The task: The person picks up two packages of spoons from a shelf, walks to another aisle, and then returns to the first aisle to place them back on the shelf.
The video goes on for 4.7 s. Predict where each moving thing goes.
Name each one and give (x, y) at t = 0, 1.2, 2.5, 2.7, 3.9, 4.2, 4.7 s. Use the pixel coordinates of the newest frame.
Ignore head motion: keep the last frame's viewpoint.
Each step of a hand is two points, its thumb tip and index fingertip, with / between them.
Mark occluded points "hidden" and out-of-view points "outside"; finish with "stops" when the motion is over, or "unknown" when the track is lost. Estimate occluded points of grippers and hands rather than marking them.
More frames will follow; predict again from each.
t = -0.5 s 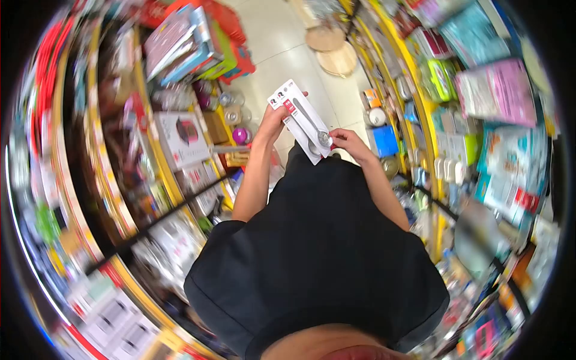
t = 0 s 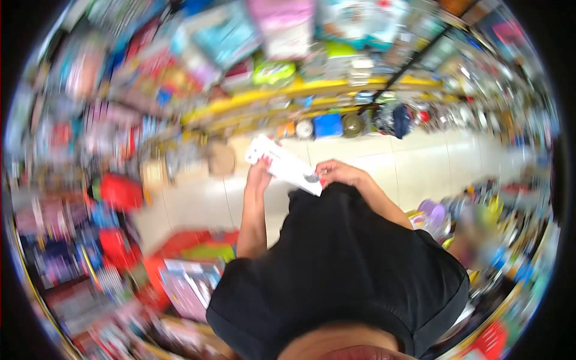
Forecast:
two white spoon packages: (285, 166) (446, 156) (516, 147) (515, 149) (533, 147) (532, 148) (540, 138)
left hand: (270, 166)/(270, 139) (451, 152)/(451, 143) (519, 141)/(519, 138) (517, 144)/(517, 141) (534, 145)/(534, 143) (534, 145)/(533, 145) (541, 135)/(541, 135)
right hand: (320, 178)/(318, 178) (444, 174)/(439, 163) (515, 155)/(514, 151) (514, 155)/(513, 153) (531, 153)/(531, 152) (531, 154)/(531, 153) (540, 142)/(539, 143)

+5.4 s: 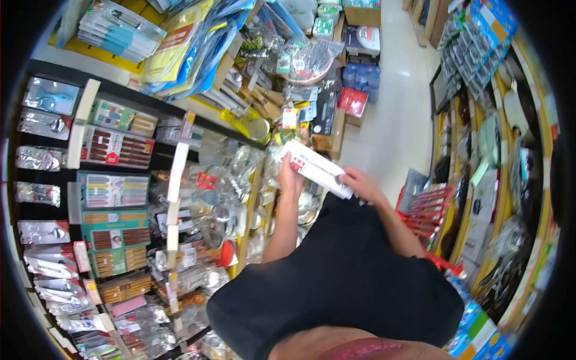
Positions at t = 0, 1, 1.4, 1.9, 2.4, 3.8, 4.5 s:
two white spoon packages: (317, 169) (307, 88) (306, 83) (307, 83) (293, 80) hidden hidden
left hand: (288, 152)/(296, 143) (242, 80)/(239, 78) (240, 67)/(237, 65) (238, 66)/(235, 69) (238, 65)/(232, 65) (241, 64)/(235, 62) (325, 153)/(321, 147)
right hand: (342, 177)/(340, 179) (321, 94)/(319, 100) (319, 87)/(317, 93) (322, 88)/(322, 94) (311, 83)/(309, 87) (389, 130)/(384, 134) (378, 128)/(374, 131)

